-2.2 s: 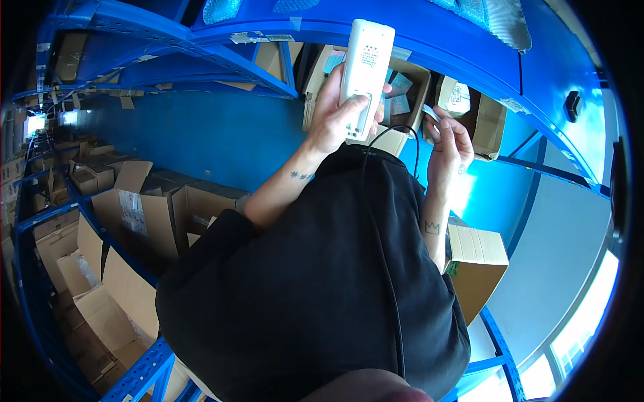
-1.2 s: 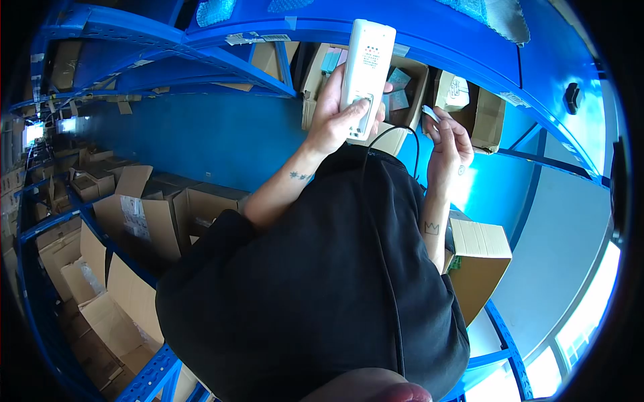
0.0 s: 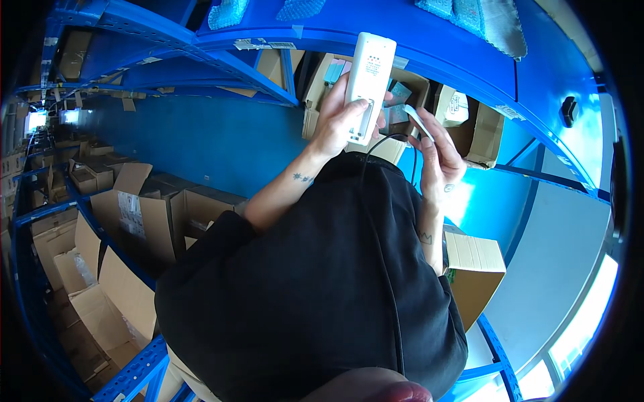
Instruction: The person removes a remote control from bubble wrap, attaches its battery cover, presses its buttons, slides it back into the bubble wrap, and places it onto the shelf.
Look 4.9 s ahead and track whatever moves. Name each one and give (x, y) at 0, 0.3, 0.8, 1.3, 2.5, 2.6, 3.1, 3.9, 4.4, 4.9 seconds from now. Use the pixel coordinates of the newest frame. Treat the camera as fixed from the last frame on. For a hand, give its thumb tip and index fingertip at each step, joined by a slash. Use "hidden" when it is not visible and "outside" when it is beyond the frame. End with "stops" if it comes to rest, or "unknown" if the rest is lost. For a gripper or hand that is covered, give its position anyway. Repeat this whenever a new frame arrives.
white battery cover: (418, 121) (399, 120) (399, 127) (383, 122) (372, 116) (372, 114) (368, 111) (367, 118) (364, 119) (360, 119)
left hand: (365, 110)/(371, 69) (365, 113)/(364, 68) (361, 118)/(369, 70) (363, 128)/(373, 68) (363, 110)/(366, 64) (363, 109)/(367, 63) (361, 109)/(366, 58) (350, 132)/(374, 67) (350, 126)/(371, 65) (344, 127)/(365, 65)
right hand: (424, 136)/(424, 120) (405, 140)/(404, 121) (404, 145)/(406, 129) (382, 142)/(382, 130) (355, 142)/(362, 122) (355, 142)/(362, 123) (352, 137)/(359, 121) (361, 139)/(362, 132) stops

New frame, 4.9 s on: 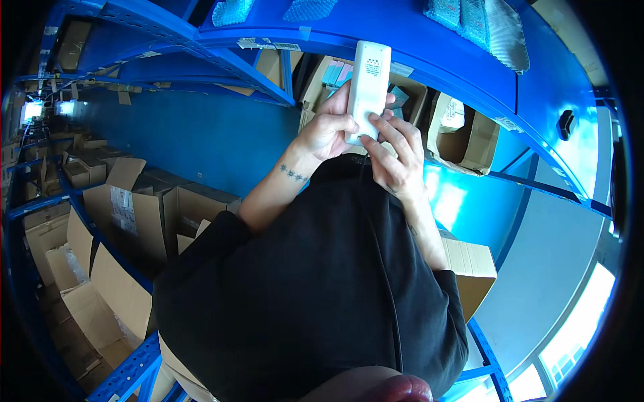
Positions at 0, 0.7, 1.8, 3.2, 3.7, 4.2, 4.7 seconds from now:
left hand: (348, 134)/(372, 73) (356, 102)/(367, 72) (362, 102)/(373, 81) (361, 106)/(374, 84) (360, 105)/(374, 82) (362, 104)/(373, 81) (360, 117)/(374, 77)
right hand: (368, 144)/(366, 137) (370, 148)/(386, 129) (353, 158)/(352, 143) stops

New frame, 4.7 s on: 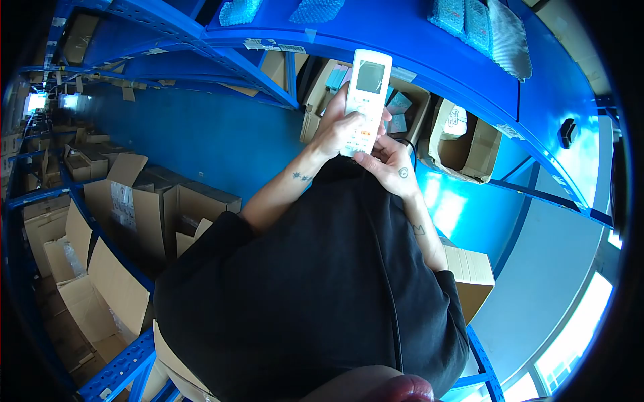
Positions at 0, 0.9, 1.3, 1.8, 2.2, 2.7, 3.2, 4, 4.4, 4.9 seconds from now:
white remote control: (366, 103) (351, 91) (353, 93) (358, 102) (355, 102) (356, 100) (346, 83) (351, 54) (296, 22) (298, 19)
bubble wrap sleeve: (317, 10) (317, 10) (317, 10) (317, 10) (317, 10) (317, 10) (317, 10) (317, 10) outside outside
left hand: (363, 120)/(377, 81) (355, 109)/(355, 71) (356, 113)/(355, 74) (359, 122)/(357, 85) (358, 124)/(356, 87) (359, 122)/(360, 83) (355, 107)/(355, 62) (298, 9)/outside (299, 30)/(300, 25) (297, 39)/(303, 31)
right hand: (355, 158)/(355, 145) (361, 143)/(355, 148) (364, 140)/(357, 147) (362, 140)/(350, 152) (362, 138)/(349, 154) (365, 138)/(352, 145) (376, 116)/(344, 113) (370, 104)/(380, 79) (325, 60)/(346, 37) (330, 49)/(344, 26)

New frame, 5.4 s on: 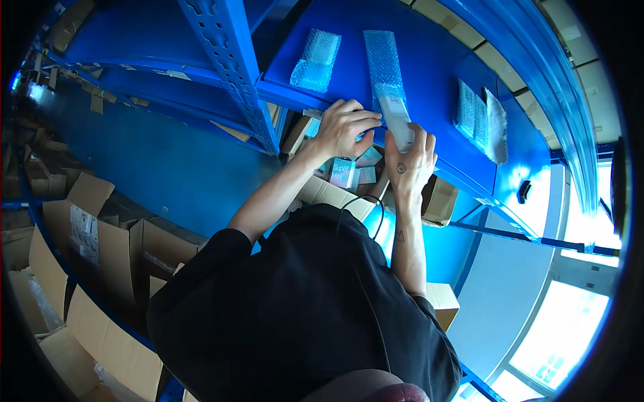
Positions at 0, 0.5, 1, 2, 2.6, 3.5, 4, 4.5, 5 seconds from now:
white remote control: (395, 119) (389, 94) (386, 86) (381, 64) (382, 65) (395, 101) stops
bubble wrap sleeve: (385, 74) (383, 71) (382, 70) (382, 68) (384, 73) (404, 108) (412, 114) (407, 107) (403, 104)
left hand: (371, 130)/(377, 124) (369, 130)/(378, 124) (370, 128)/(380, 122) (366, 126)/(380, 121) (366, 128)/(379, 123) (373, 137)/(383, 134) (393, 123)/(389, 124) (388, 106)/(378, 114) (383, 104)/(375, 112)
right hand: (390, 135)/(410, 125) (383, 110)/(401, 103) (387, 121)/(398, 102) (394, 96)/(404, 82) (402, 101)/(403, 85) (406, 150)/(405, 143) (413, 134)/(413, 136) (412, 119)/(410, 126) (412, 111)/(412, 117)

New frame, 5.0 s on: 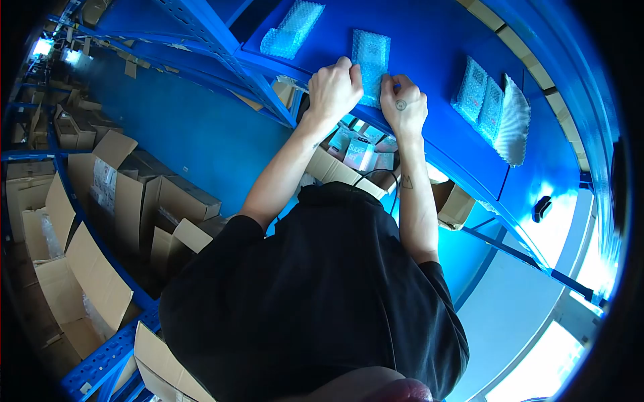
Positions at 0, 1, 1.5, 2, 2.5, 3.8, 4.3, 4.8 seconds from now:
white remote control: (369, 68) (374, 65) (417, 87) (412, 96) (414, 98) (413, 93) stops
bubble wrap sleeve: (369, 68) (374, 65) (417, 88) (412, 97) (414, 99) (412, 94) stops
left hand: (353, 70)/(345, 79) (361, 66)/(358, 43) (399, 100)/(415, 65) (390, 121)/(423, 84) (395, 123)/(426, 84) (395, 120)/(421, 79) stops
right hand: (391, 80)/(393, 88) (376, 66)/(383, 70) (411, 96)/(420, 86) (406, 102)/(415, 96) (420, 95)/(421, 104) (418, 85)/(416, 86) (412, 93)/(415, 91) (420, 82)/(415, 96)

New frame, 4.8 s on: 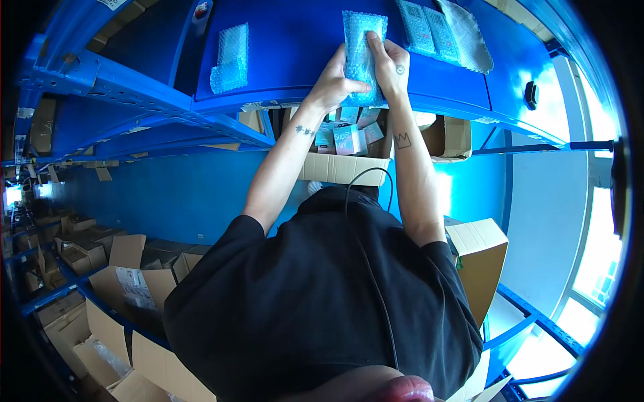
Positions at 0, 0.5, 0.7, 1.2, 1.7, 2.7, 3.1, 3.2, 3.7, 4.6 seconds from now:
left hand: (365, 90)/(368, 42) (366, 88)/(366, 40) (365, 88)/(365, 40) (366, 87)/(366, 40) (364, 88)/(366, 40) (361, 70)/(362, 41) (358, 65)/(360, 44) (359, 66)/(360, 45) (359, 68)/(360, 49) (367, 69)/(360, 59)
right hand: (369, 44)/(371, 59) (372, 46)/(368, 52) (373, 47)/(366, 49) (373, 54)/(366, 52) (372, 55)/(364, 54) (369, 63)/(362, 51) (368, 66)/(361, 51) (369, 68)/(362, 54) (372, 70)/(364, 56) (368, 52)/(365, 59)

